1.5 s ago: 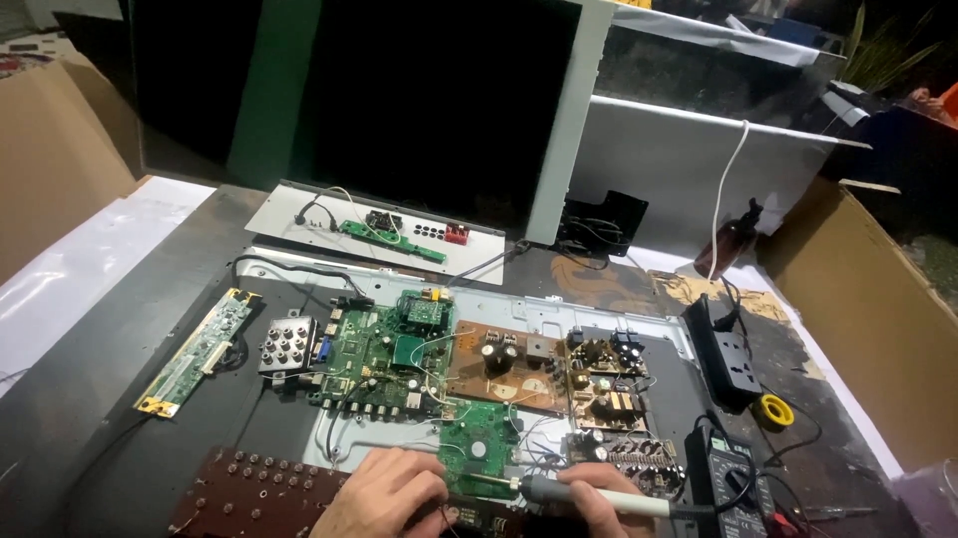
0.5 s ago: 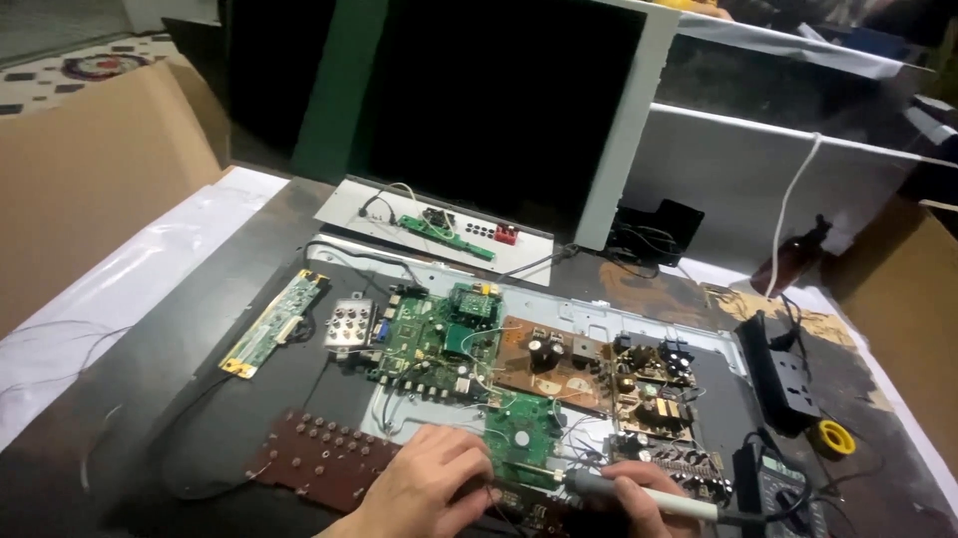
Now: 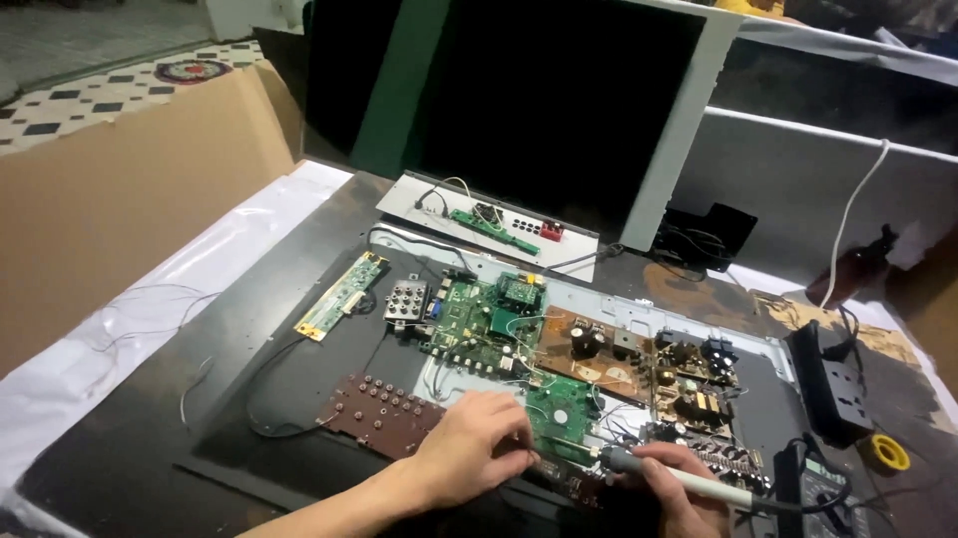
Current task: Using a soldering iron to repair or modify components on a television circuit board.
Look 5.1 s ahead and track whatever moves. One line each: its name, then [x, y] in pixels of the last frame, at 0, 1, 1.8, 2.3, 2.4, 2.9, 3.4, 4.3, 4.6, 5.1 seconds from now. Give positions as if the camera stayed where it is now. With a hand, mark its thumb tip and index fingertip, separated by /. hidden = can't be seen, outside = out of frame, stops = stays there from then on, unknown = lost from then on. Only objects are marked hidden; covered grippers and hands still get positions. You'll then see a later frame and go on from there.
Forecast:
white soldering iron with gray grip: [650, 468] [592, 487] [579, 502] [579, 499] stops
left hand: [537, 460]/[518, 451] [482, 470]/[472, 473] [465, 485]/[457, 487] stops
right hand: [646, 462]/[635, 454] [586, 484]/[576, 474] [575, 498]/[558, 482] [576, 495]/[561, 482] [577, 493]/[564, 480] stops

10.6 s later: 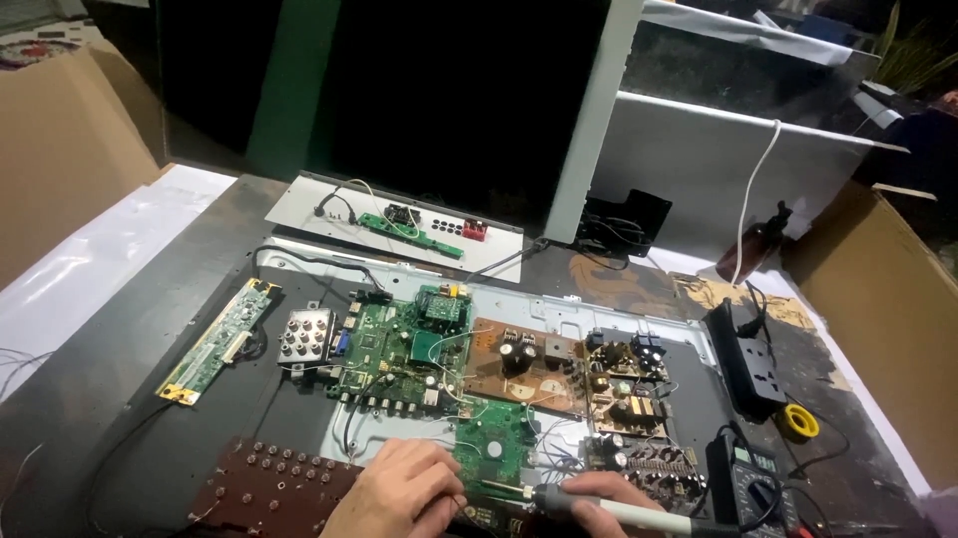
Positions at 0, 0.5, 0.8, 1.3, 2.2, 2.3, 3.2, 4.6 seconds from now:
right hand: [576, 499]/[564, 485] [580, 496]/[566, 490] [595, 489]/[584, 481] [578, 497]/[563, 486] [586, 490]/[575, 480] [587, 489]/[578, 479] [584, 495]/[573, 483] [579, 500]/[567, 487]

